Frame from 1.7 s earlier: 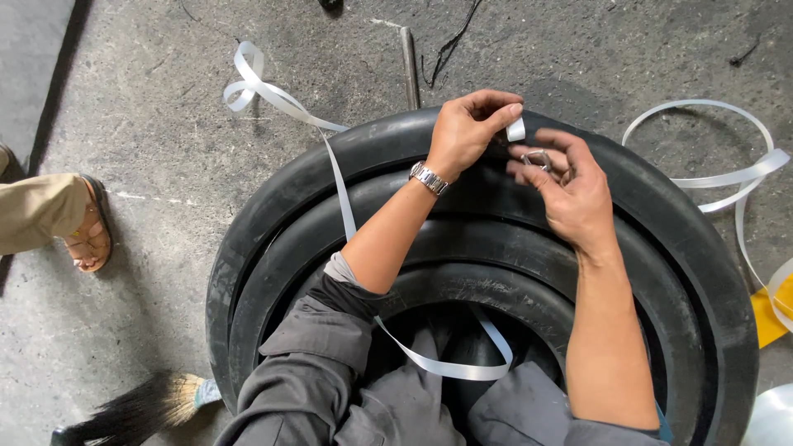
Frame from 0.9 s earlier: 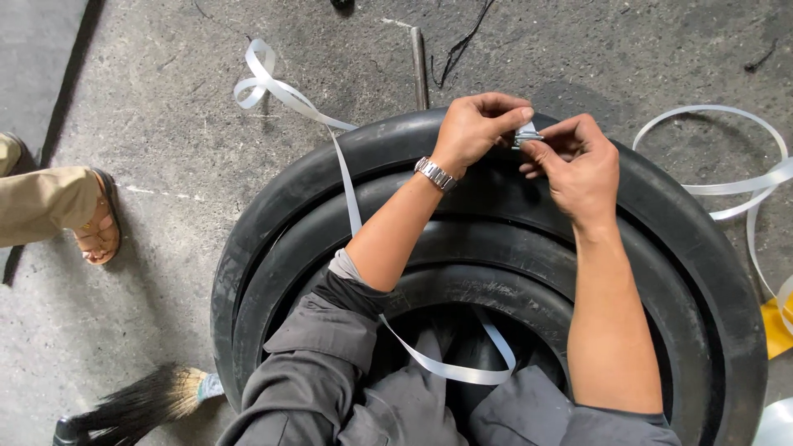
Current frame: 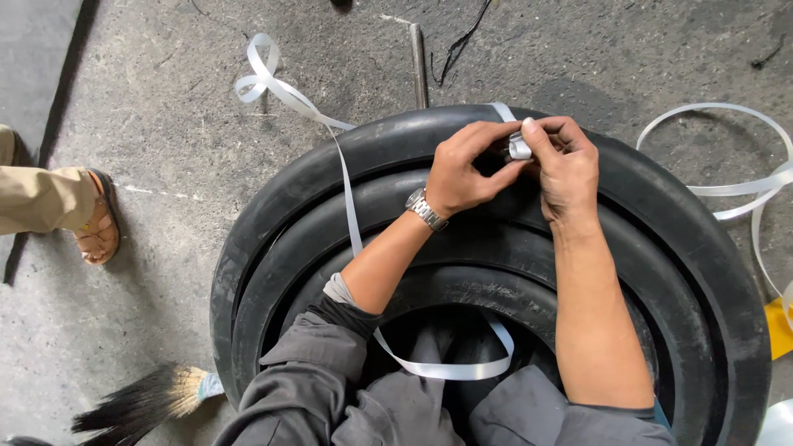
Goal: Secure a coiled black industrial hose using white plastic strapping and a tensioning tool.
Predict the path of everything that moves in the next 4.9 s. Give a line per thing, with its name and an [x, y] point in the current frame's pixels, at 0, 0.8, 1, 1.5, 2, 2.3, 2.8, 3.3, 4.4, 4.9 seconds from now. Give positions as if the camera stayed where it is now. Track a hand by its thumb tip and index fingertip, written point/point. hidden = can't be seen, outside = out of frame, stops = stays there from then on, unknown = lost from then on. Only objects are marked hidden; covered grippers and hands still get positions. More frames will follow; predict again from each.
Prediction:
white plastic strap: [352, 221] [353, 219] [352, 220] [351, 213] [350, 203] [353, 203] [351, 200] [350, 184] [523, 262] [662, 206]
metal wire buckle: [519, 146] [512, 133] [517, 132] [514, 136] [510, 132] [512, 131] [514, 131] [518, 137] [509, 90] [527, 40]
left hand: [521, 161]/[519, 121] [502, 138]/[503, 121] [508, 139]/[508, 122] [507, 128]/[501, 99] [509, 110]/[496, 90] [512, 105]/[496, 90] [509, 103]/[508, 106] [520, 122]/[518, 116] [514, 69]/[508, 76] [538, 24]/[526, 37]
right hand: [529, 125]/[530, 127] [518, 129]/[527, 131] [530, 122]/[531, 126] [526, 127]/[523, 129] [520, 130]/[523, 122] [512, 132]/[524, 122] [523, 121]/[529, 122] [530, 124]/[537, 134] unknown

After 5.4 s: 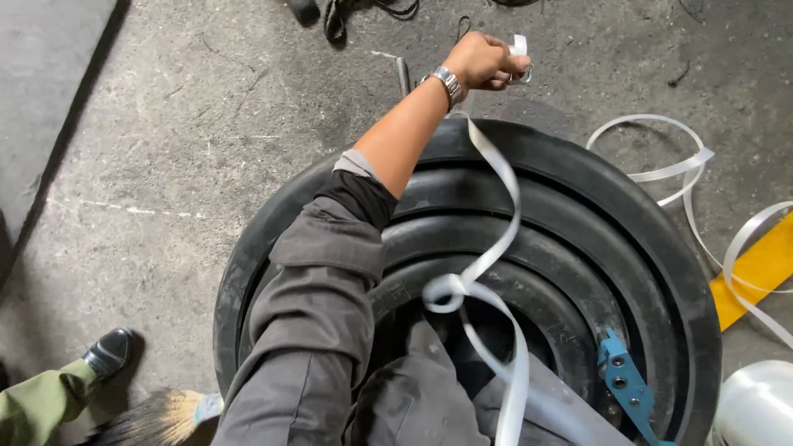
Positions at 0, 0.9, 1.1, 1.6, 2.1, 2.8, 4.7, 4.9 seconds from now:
white plastic strap: [471, 275] [464, 237] [462, 238] [317, 240] [425, 151] [631, 173] [695, 311] [669, 320]
metal wire buckle: [520, 74] [539, 88] [562, 81] [558, 92] [554, 103] [573, 77] hidden hidden
left hand: [527, 59]/[518, 59] [530, 94]/[524, 78] [467, 182]/[464, 154] [50, 378]/[26, 372] [226, 116]/[230, 128] [573, 58]/[570, 65] [550, 101]/[545, 109] [540, 100]/[537, 109]

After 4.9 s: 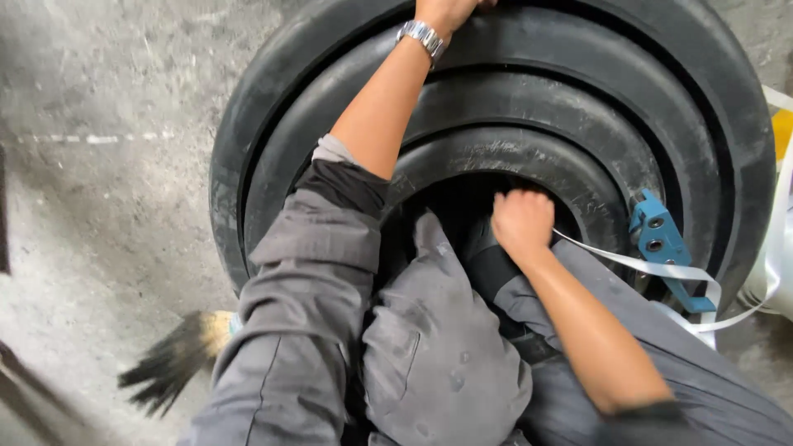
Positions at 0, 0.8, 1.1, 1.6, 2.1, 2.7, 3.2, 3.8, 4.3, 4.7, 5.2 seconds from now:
white plastic strap: [644, 266] [633, 301] [473, 81] [476, 54] [484, 45] [490, 51] [485, 49] [481, 48] stops
left hand: outside/[490, 4] outside outside outside outside outside outside outside outside outside outside
right hand: [498, 206]/[510, 209] [480, 162]/[468, 176] outside/[476, 10] outside outside outside outside outside outside outside outside

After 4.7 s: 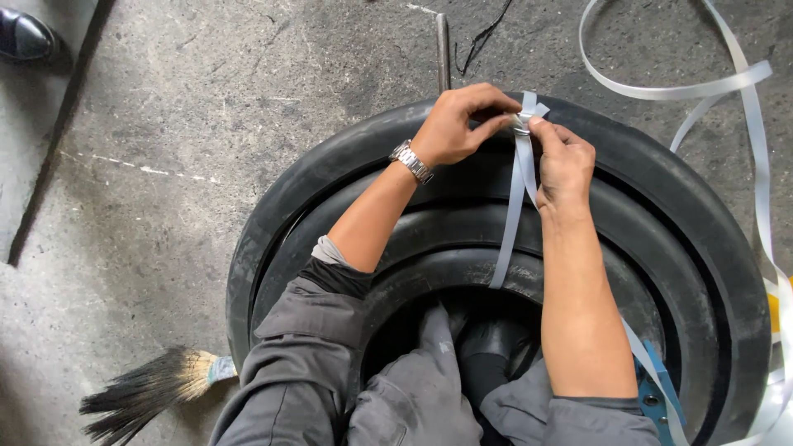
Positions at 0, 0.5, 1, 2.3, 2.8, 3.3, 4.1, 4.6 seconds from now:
white plastic strap: [519, 183] [517, 183] [518, 183] [519, 168] [510, 172] [506, 187] [498, 189] [498, 195]
metal wire buckle: [523, 124] [520, 122] [521, 125] [529, 137] [519, 145] [515, 155] stops
left hand: [508, 119]/[514, 106] [502, 123]/[510, 109] [506, 127]/[510, 112] [535, 110]/[518, 118] [528, 99]/[521, 95] [530, 76]/[522, 95] [529, 74]/[512, 79] [522, 101]/[530, 77]
right hand: [536, 119]/[529, 126] [536, 117]/[530, 118] [534, 111]/[526, 115] [521, 169]/[526, 199] [510, 185]/[498, 220] [504, 217]/[490, 235] [496, 219]/[488, 240] [498, 221]/[484, 250]

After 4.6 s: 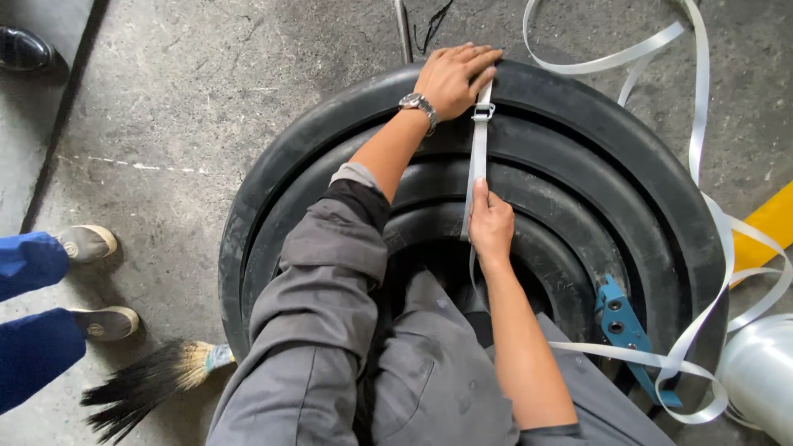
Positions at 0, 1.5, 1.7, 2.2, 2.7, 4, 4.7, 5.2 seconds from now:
white plastic strap: [478, 159] [487, 160] [487, 158] [487, 156] [491, 144] [487, 150] [494, 150] [496, 143]
metal wire buckle: [483, 111] [483, 111] [491, 111] [491, 99] [492, 85] [493, 91] [503, 89] [508, 83]
left hand: [493, 72]/[498, 51] [489, 114]/[508, 54] [487, 117]/[504, 81] [483, 113]/[489, 96] [489, 90]/[500, 74] [496, 61]/[494, 51] [506, 90]/[507, 76] [509, 84]/[502, 73]
right hand: [480, 181]/[470, 213] [487, 185]/[477, 215] [487, 187]/[477, 219] [492, 187]/[482, 222] [494, 173]/[485, 212] [488, 187]/[481, 201] [494, 186]/[481, 219] [492, 181]/[479, 212]

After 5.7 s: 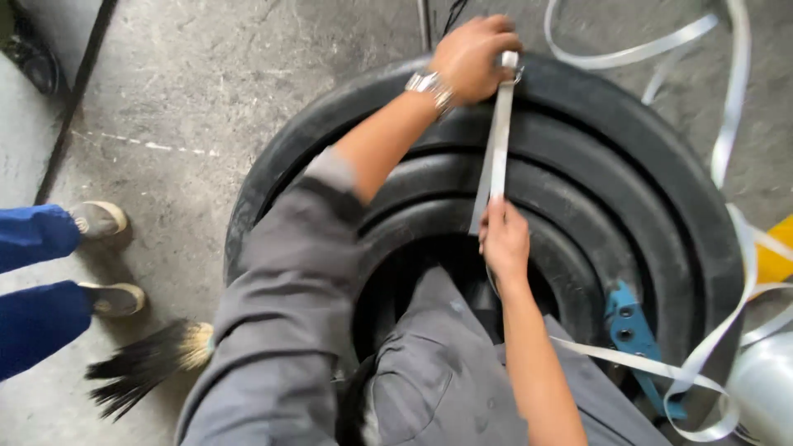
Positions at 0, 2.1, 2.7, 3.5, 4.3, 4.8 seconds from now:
white plastic strap: [499, 149] [510, 139] [511, 141] [503, 161] [565, 136] [509, 140]
blue strap tensioning tool: [632, 334] [667, 267] [594, 137] [688, 199] [456, 45] [589, 138]
left hand: [512, 65]/[507, 47] [510, 155]/[495, 145] [508, 164]/[502, 156] [522, 202]/[498, 164] [505, 207]/[492, 183] [503, 198]/[489, 172]
right hand: [499, 191]/[484, 219] [676, 340]/[706, 318] [603, 196]/[558, 160] [614, 260]/[641, 233] [457, 98]/[468, 102] [487, 189]/[510, 163]

